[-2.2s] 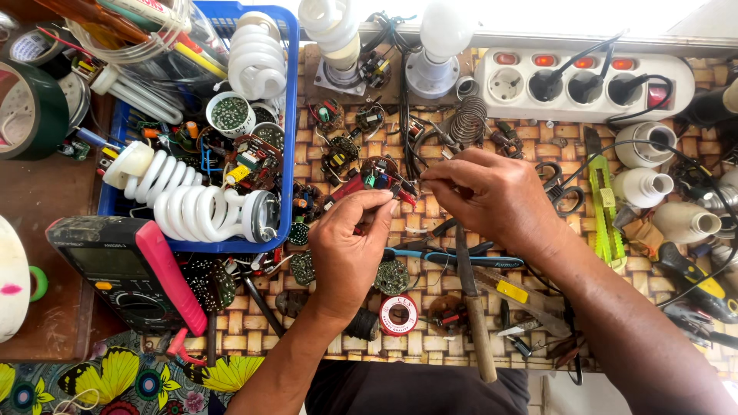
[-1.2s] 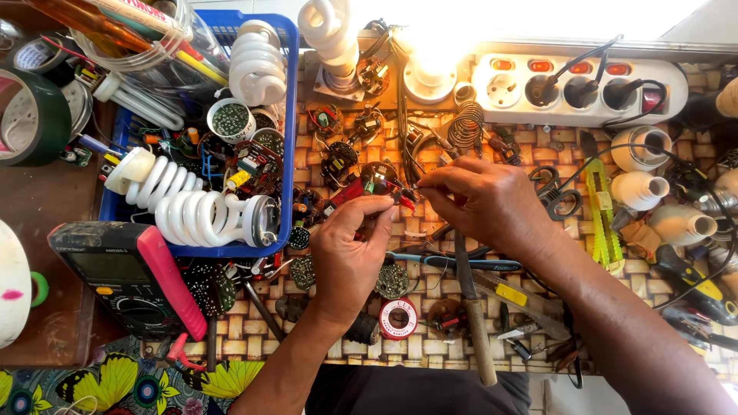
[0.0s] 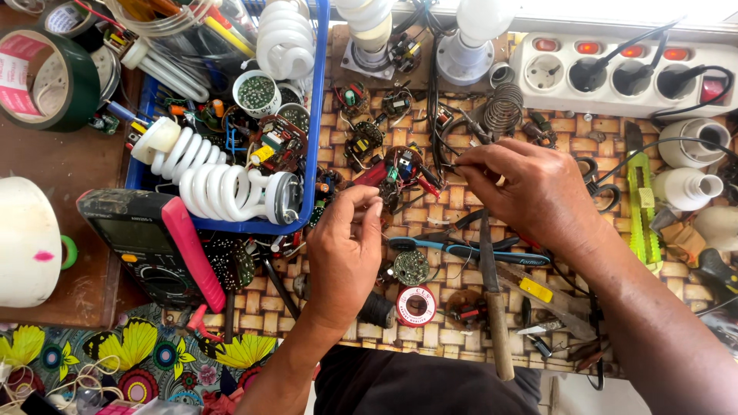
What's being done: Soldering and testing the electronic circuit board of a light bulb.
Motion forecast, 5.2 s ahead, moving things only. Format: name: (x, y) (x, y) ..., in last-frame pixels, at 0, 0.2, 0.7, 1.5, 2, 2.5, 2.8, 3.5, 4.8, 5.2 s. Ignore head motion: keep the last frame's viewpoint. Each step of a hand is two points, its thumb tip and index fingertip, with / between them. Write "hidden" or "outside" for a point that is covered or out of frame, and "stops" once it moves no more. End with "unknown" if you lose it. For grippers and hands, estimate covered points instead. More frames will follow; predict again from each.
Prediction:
round circuit board with green capacitor and wire leads: (402, 166) (402, 166) (402, 166) (402, 166) (402, 166) (398, 172) (401, 190) (396, 191) (404, 196) (415, 193)
dark round circuit board with yellow transformer: (363, 139) (363, 139) (363, 139) (363, 139) (363, 139) (363, 139) (363, 139) (363, 139) hidden (385, 147)
left hand: (373, 205)/(376, 193) (365, 204)/(368, 194) (382, 213)/(377, 205) (390, 204)/(384, 198) (396, 206)/(389, 195) (404, 208)/(399, 197) (410, 215)/(410, 202) (369, 188)/(381, 171) (400, 155)/(382, 160) (399, 168)/(395, 155)

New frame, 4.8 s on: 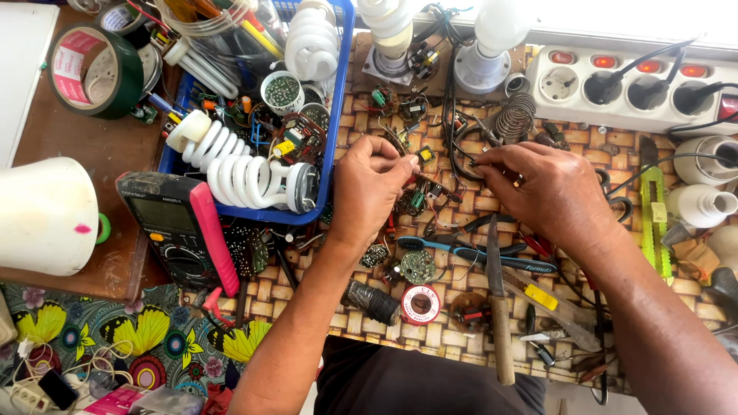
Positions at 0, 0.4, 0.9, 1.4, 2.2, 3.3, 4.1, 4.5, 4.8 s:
round circuit board with green capacitor and wire leads: (417, 197) (428, 194) (422, 194) (423, 202) (417, 207) (413, 203) (424, 213) (433, 205) (432, 208)
dark round circuit board with yellow transformer: hidden (402, 146) (394, 147) (394, 158) (394, 158) (371, 139) (366, 143) stops
left hand: (416, 158)/(398, 161) (414, 169)/(411, 157) (411, 169)/(399, 157) (413, 182)/(405, 179) (401, 190)/(399, 179) (390, 181)/(385, 162) (419, 185)/(415, 177) (433, 170)/(433, 158) (427, 173)/(426, 161)

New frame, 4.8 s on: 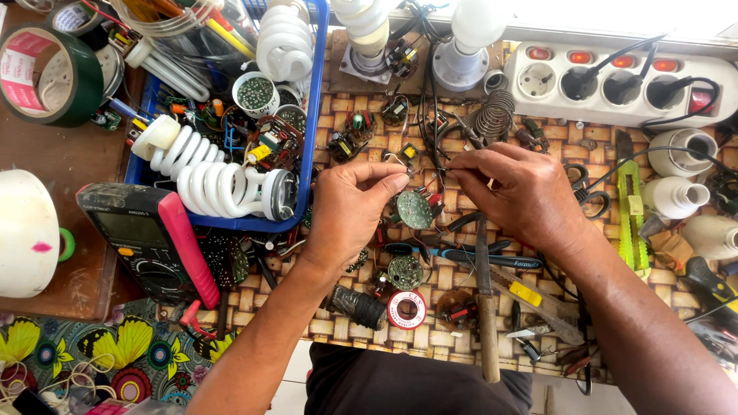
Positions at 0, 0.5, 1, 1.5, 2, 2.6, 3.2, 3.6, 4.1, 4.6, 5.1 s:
left hand: (408, 174)/(406, 162) (412, 167)/(411, 159) (415, 171)/(414, 165) (421, 174)/(419, 169) (421, 176)/(419, 171) (415, 175)/(414, 169) (424, 180)/(424, 175) (423, 183)/(424, 176) (413, 174)/(414, 167) (399, 166)/(400, 160) (416, 159)/(418, 157)
right hand: (455, 166)/(450, 162) (453, 170)/(449, 164) (454, 170)/(447, 165) (453, 170)/(448, 166) (452, 171)/(449, 166) (453, 171)/(448, 167) (452, 174)/(449, 171) (451, 176)/(449, 170) (468, 174)/(468, 165) (465, 186)/(463, 178) (612, 87)/(607, 82)

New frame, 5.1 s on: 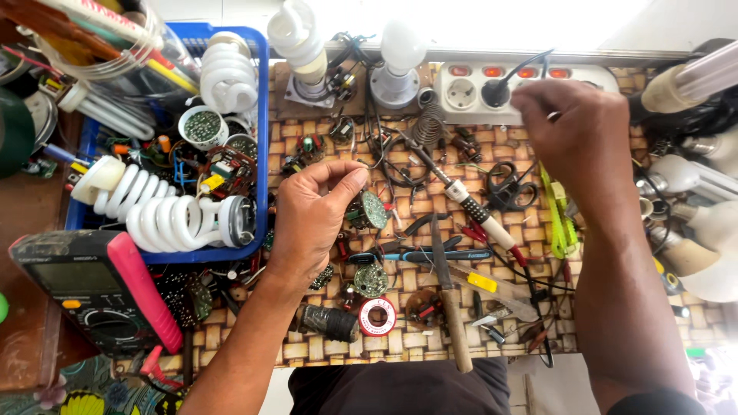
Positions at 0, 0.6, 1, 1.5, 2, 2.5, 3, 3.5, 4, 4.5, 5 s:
round circuit board with green capacitor and wire leads: (372, 210) (402, 202) (404, 203) (380, 207) (367, 198) (362, 184) (383, 181) (361, 182) (348, 177) (364, 187) (370, 188)
black power plug with cord: (496, 92) (501, 91) (507, 82) (514, 140) stops
left hand: (365, 172)/(367, 170) (406, 165)/(407, 162) (407, 170)/(406, 164) (370, 172)/(368, 164) (338, 157)/(337, 152) (318, 150)/(317, 147) (339, 158)/(333, 151) (319, 154)/(316, 147) (298, 149)/(296, 141) (327, 154)/(324, 144) (330, 152)/(327, 142)
right hand: (517, 94)/(513, 91) (498, 90)/(495, 83) (503, 74)/(501, 79) (514, 127)/(519, 129) (385, 267)/(395, 233) (403, 208)/(394, 196) (423, 169)/(404, 173) (405, 194)/(407, 186) (415, 189)/(413, 180) (397, 194)/(385, 176) (389, 192)/(386, 186)

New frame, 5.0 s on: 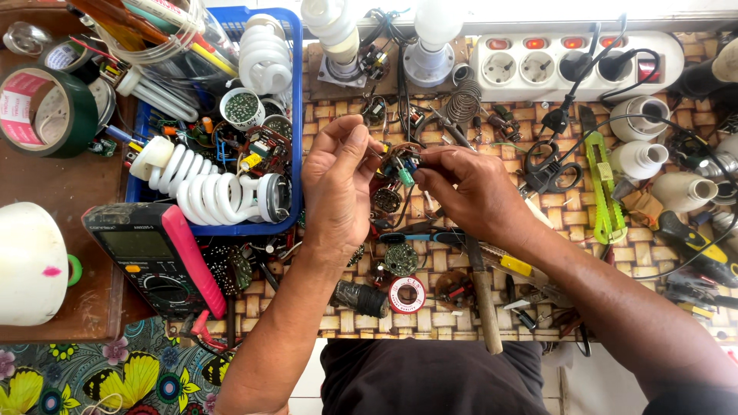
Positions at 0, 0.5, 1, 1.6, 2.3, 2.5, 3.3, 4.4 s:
round circuit board with green capacitor and wire leads: (400, 165) (427, 160) (424, 159) (418, 153) (401, 136) (402, 150) (398, 174) (412, 171)
left hand: (360, 129)/(358, 120) (437, 188)/(419, 116) (436, 183)/(430, 127) (439, 183)/(425, 120) (405, 157)/(397, 117) (387, 140)/(408, 126) (389, 140)/(421, 164) (394, 151)/(432, 161)
right hand: (419, 170)/(417, 163) (434, 160)/(417, 153) (441, 158)/(425, 151) (443, 154)/(428, 143) (424, 170)/(422, 166) (418, 182)/(417, 181) (457, 135)/(461, 136) (458, 128)/(462, 126)

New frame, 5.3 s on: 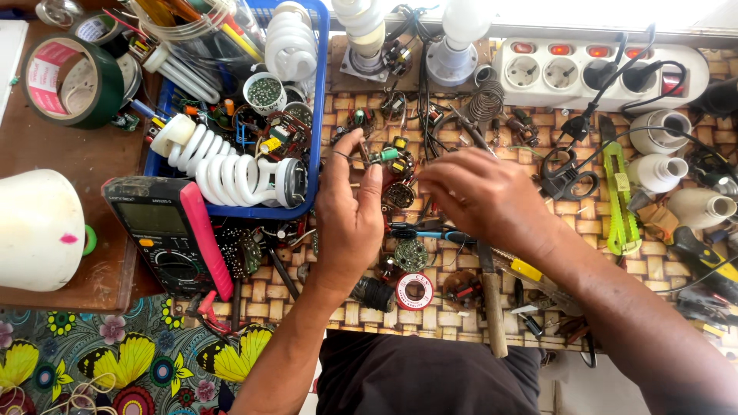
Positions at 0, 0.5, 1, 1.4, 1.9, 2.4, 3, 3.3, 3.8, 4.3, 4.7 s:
round circuit board with green capacitor and wire leads: (378, 157) (365, 193) (357, 196) (355, 201) hidden hidden hidden hidden hidden hidden hidden
round circuit board with red and green capacitors: (360, 119) (360, 119) (360, 119) (360, 119) (360, 119) (359, 125) (420, 177) (424, 187) (421, 192) (423, 199) (423, 201)
left hand: (370, 163)/(356, 127) (376, 194)/(359, 166) (361, 203)/(347, 173) (369, 202)/(354, 192) (360, 170)/(353, 169) (367, 174)/(363, 166) (394, 198)/(385, 149) (419, 205)/(417, 155) (410, 206)/(412, 164) (404, 197)/(429, 175) (402, 197)/(433, 178)
right hand: (425, 185)/(418, 181) (419, 198)/(421, 195) (399, 178)/(398, 163) (401, 178)/(397, 167) (375, 131)/(376, 121) (370, 123)/(367, 119) (444, 181)/(442, 168) (448, 201)/(451, 190) (457, 180)/(453, 172) (458, 176)/(440, 169) (457, 189)/(447, 178)

